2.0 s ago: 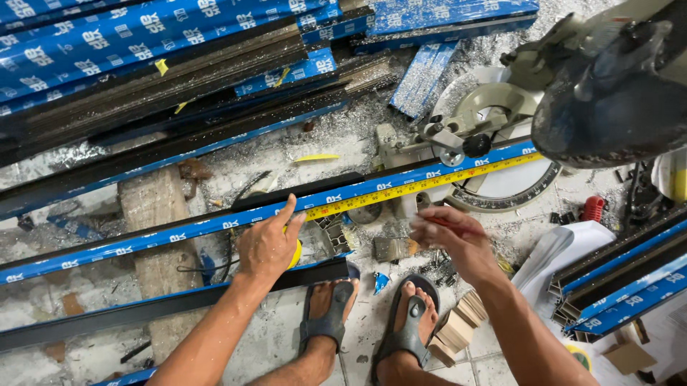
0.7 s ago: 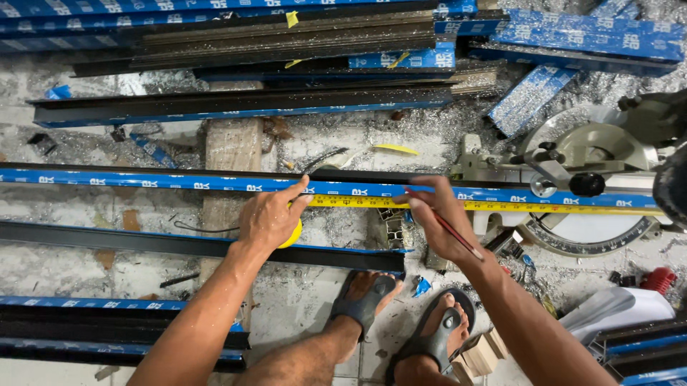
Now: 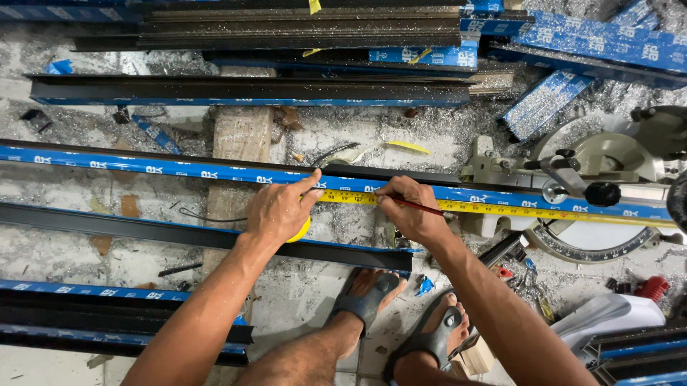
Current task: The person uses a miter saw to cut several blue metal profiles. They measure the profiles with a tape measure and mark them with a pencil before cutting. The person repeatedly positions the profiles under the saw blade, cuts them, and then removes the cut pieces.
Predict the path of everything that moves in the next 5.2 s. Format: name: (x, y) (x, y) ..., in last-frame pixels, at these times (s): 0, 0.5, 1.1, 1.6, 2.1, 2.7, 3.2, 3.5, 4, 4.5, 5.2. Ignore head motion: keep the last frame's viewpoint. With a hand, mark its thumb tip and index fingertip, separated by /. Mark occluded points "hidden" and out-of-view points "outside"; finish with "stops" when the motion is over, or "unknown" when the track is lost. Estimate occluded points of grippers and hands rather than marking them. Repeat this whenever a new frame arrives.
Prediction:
yellow tape measure: (298, 229) (299, 230) (300, 229) (299, 230) (300, 230) (300, 229) (296, 231) (269, 250) (523, 261) (450, 289) (521, 325)
red pencil: (416, 205) (414, 206) (413, 206) (413, 204) (412, 205) (413, 205) (482, 237) (610, 306) outside (559, 317) (560, 355)
left hand: (313, 193)/(318, 174) (313, 195)/(318, 176) (313, 196)/(318, 177) (312, 196)/(317, 177) (314, 198)/(318, 178) (315, 196)/(318, 177) (315, 197)/(317, 177) (312, 225)/(317, 221) unknown
right hand: (381, 201)/(377, 194) (382, 198)/(376, 194) (380, 200)/(377, 195) (380, 200)/(376, 193) (379, 200)/(376, 194) (378, 201)/(378, 195) (435, 201)/(428, 191) (590, 260)/(573, 255) (676, 267)/(675, 267) (532, 285)/(515, 276) (529, 322)/(530, 308)

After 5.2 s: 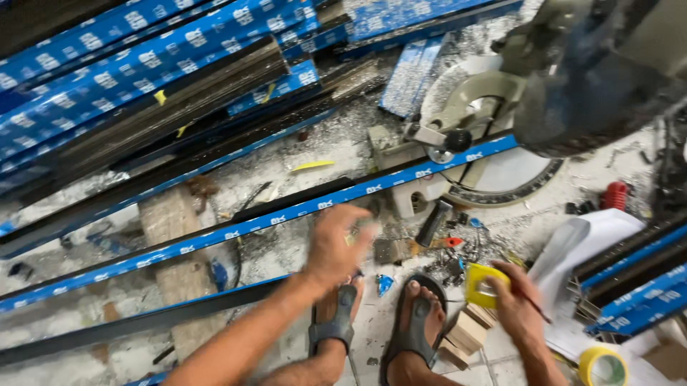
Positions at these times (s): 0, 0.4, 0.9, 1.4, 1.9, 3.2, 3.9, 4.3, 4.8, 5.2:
yellow tape measure: (485, 285) (512, 301) stops
red pencil: (530, 301) (532, 316) (534, 321) (528, 322) (525, 305) hidden (499, 143) hidden hidden hidden
long blue and black metal profile: (274, 216) (259, 217) (252, 225) (247, 227) (252, 225) (340, 168) (329, 179) (329, 174) (335, 166) (334, 160)
left hand: (374, 229)/(368, 214) (290, 198)/(287, 196) (229, 223)/(230, 221) (229, 242)/(216, 225) (253, 243)/(224, 225) (344, 187)/(316, 164) (384, 181)/(357, 161) (400, 168)/(374, 148) (422, 152)/(391, 129) (420, 143)/(387, 121)
right hand: (489, 280)/(488, 264) (517, 299)/(528, 281) (523, 297)/(549, 281) (517, 297)/(542, 280) (512, 276)/(538, 260) (546, 144)/(554, 141) (502, 125)/(520, 111) (521, 104)/(545, 88) (539, 98)/(570, 79) (542, 86)/(571, 74)

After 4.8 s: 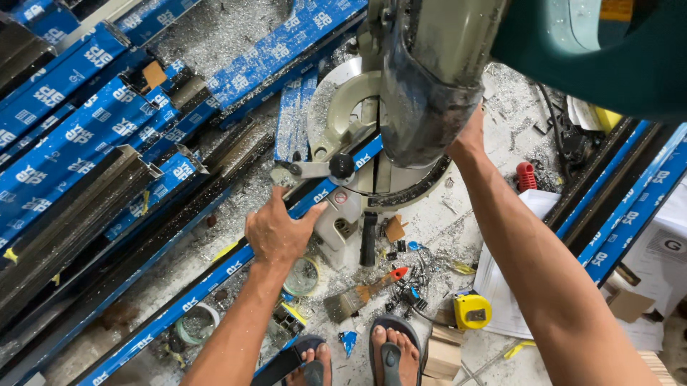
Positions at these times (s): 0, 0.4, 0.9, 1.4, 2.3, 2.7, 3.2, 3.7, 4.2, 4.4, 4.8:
red pencil: hidden hidden (445, 89) (432, 220) (422, 245) stops
long blue and black metal profile: (236, 261) (230, 258) (232, 252) (232, 253) (204, 275) (202, 276) (188, 283) (186, 286) (182, 289) (181, 290) (197, 274)
green and grey miter saw: (435, 86) (435, 86) (435, 86) (435, 86) (434, 26) (390, 102) (377, 99) (377, 100) (382, 100) (379, 101) (419, 53)
left hand: (325, 208)/(286, 195) (319, 201)/(280, 188) (319, 197)/(283, 185) (318, 194)/(278, 180) (320, 191)/(278, 168) (316, 190)/(284, 180) (314, 190)/(287, 182) (314, 189)/(285, 182) (313, 186)/(284, 185) (311, 186)/(283, 184) (318, 189)/(282, 173)
right hand: (423, 110)/(444, 83) (421, 98)/(443, 79) (438, 81)/(448, 71) (440, 209)/(456, 189) outside (449, 213)/(545, 136) (436, 212)/(496, 173) (438, 213)/(498, 176) (436, 214)/(506, 172) (437, 215)/(500, 177) (539, 95)/outside

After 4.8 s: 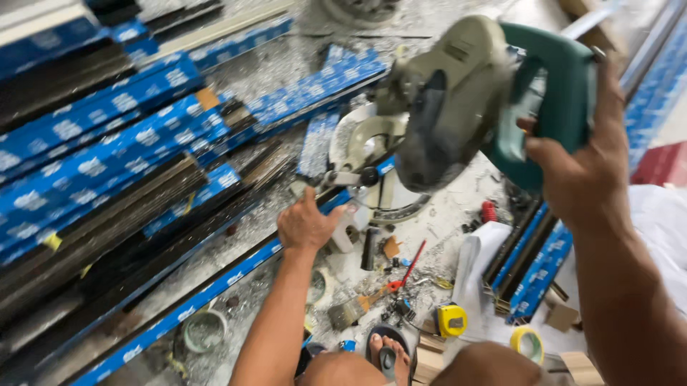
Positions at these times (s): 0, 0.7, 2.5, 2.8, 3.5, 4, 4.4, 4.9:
long blue and black metal profile: (231, 273) (240, 273) (241, 275) (239, 275) (229, 283) (241, 274) (244, 275) (249, 274)
green and grey miter saw: (456, 113) (448, 97) hidden hidden (438, 150) (444, 148) (445, 142) (440, 147)
right hand: (533, 140)/(615, 53) (379, 202)/(369, 171) unknown

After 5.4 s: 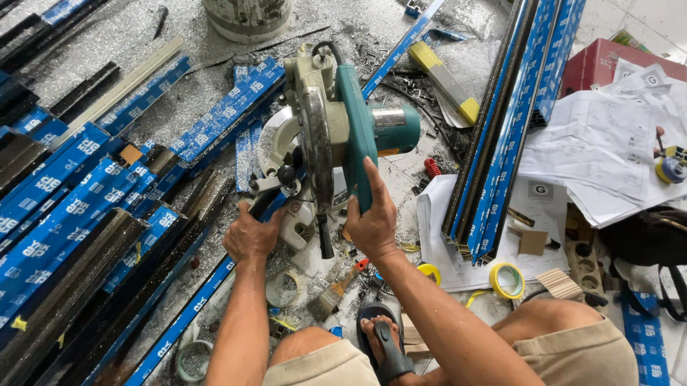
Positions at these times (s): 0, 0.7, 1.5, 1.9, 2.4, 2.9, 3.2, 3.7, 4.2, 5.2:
long blue and black metal profile: (199, 302) (193, 307) (185, 319) (244, 241) (251, 230) (258, 225) (250, 234) stops
shorter blue and black metal profile piece: hidden hidden (436, 11) (436, 11) outside (477, 70) (519, 106) (522, 111) (519, 110) (533, 112)
green and grey miter saw: (327, 134) (328, 139) (326, 97) (330, 78) stops
left hand: (282, 210)/(247, 209) (282, 210)/(249, 211) (265, 222)/(242, 215) (248, 238)/(230, 249) (246, 237)/(229, 261) (246, 247)/(232, 266) (232, 254)/(222, 274) (228, 264)/(218, 285) (227, 264)/(217, 286) (222, 265)/(212, 287)
right hand: (354, 194)/(368, 155) (353, 206)/(366, 177) (352, 80)/outside (402, 110)/(392, 98) (328, 131)/(343, 141) (454, 158)/(447, 170) (495, 190)/(495, 200) (503, 189)/(493, 197) (508, 195)/(497, 209) (498, 221)/(513, 192)

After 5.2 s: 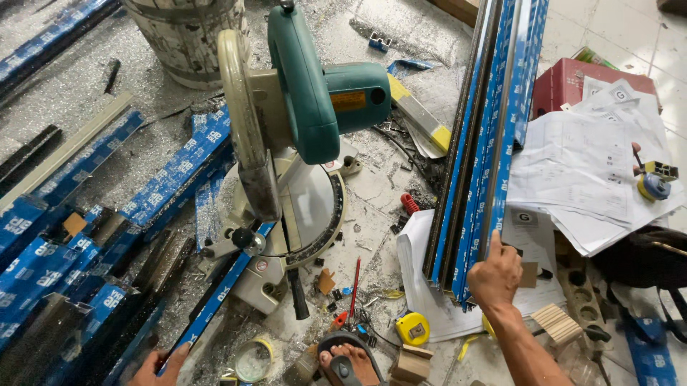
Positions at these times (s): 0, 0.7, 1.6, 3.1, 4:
long blue and black metal profile: (220, 295) (186, 345) outside outside outside
shorter blue and black metal profile piece: (507, 150) (423, 244) (423, 244) (423, 244) hidden
left hand: (189, 335)/(179, 362) (186, 346)/(166, 354) (223, 338)/(211, 356) (231, 347)/(225, 361) (230, 350)/(229, 344)
right hand: (485, 263)/(497, 230) (333, 266)/(325, 245) (249, 312)/(245, 312) (231, 351)/(215, 334) (223, 351)/(222, 339)

